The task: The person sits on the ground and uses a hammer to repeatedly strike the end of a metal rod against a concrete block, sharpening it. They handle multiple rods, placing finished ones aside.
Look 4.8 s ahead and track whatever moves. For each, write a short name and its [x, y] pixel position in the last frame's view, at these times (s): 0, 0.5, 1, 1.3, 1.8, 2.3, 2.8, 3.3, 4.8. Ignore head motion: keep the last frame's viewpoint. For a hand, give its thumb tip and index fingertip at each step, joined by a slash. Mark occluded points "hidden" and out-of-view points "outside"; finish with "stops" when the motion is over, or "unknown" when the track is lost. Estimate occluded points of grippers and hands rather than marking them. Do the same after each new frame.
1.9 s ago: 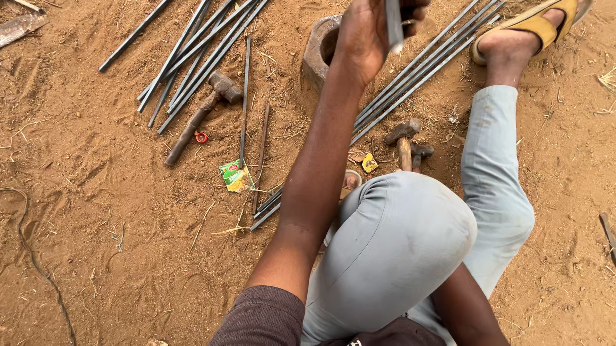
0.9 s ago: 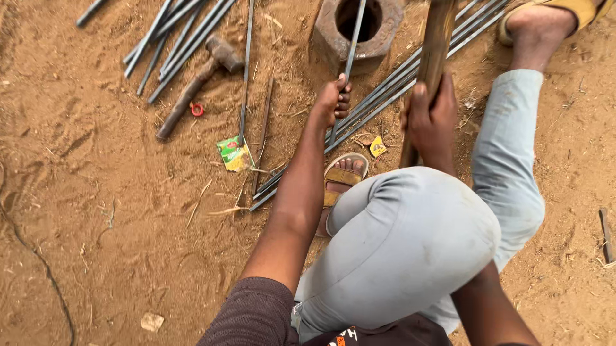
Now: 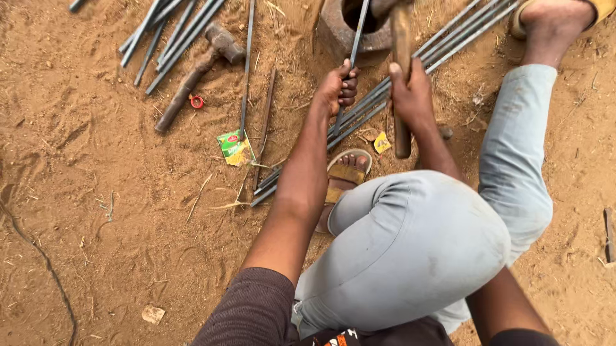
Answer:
long grey metal rod: [358, 37] [358, 29] [343, 76] [325, 101] [157, 55] [152, 222] [255, 136] [265, 131] [261, 133]
hammer with light wooden handle: [401, 58] [401, 72] [432, 130] [433, 128] [429, 114] [432, 124] [429, 114] [478, 19] [440, 30]
left hand: [350, 59]/[354, 75] [343, 71]/[348, 88] [292, 177]/[291, 181] [315, 131]/[301, 137] [190, 46]/[220, 72] [132, 193]/[179, 180] [208, 152]/[237, 145] [224, 148]/[245, 133] [247, 141]/[249, 138]
right hand: [393, 67]/[397, 70] [395, 95]/[395, 98] [423, 142]/[417, 147] outside outside outside [420, 136]/[418, 145] [463, 16]/[469, 8] outside/[433, 1]

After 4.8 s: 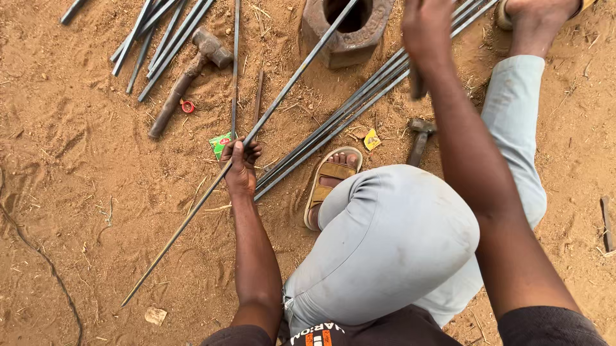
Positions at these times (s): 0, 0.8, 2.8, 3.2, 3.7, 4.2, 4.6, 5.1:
long grey metal rod: [252, 135] [304, 128] [378, 75] stops
long grey metal rod: [138, 27] hidden hidden [277, 7] [386, 24] [403, 20] outside outside
hammer with light wooden handle: [424, 24] [416, 150] [426, 176] [418, 169] [410, 154] [406, 153] [408, 145] [411, 144]
left hand: [239, 143]/[242, 140] [287, 130]/[300, 122] [147, 55]/[147, 64] [256, 82]/[266, 88] [347, 64]/[358, 73] [333, 62]/[340, 70] outside unknown
right hand: outside [430, 151]/[419, 157] [428, 193]/[425, 200] [415, 198]/[412, 203] [417, 184]/[413, 188] [424, 174]/[420, 176] [445, 122]/[442, 125] outside

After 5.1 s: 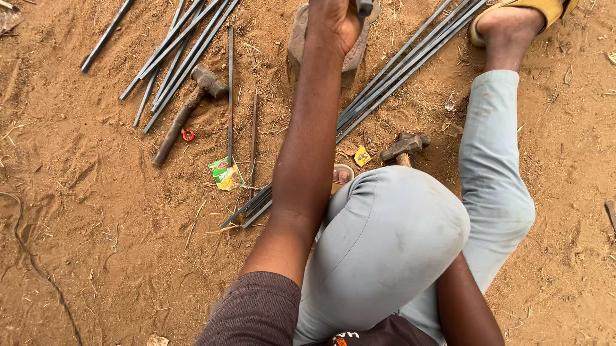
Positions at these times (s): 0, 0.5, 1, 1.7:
long grey metal rod: [367, 18] [372, 23] [330, 49] [328, 84]
hammer with light wooden handle: [404, 160] [405, 161] [405, 159] [440, 47]
right hand: [515, 0]/[517, 5] outside outside [424, 74]/[432, 59]

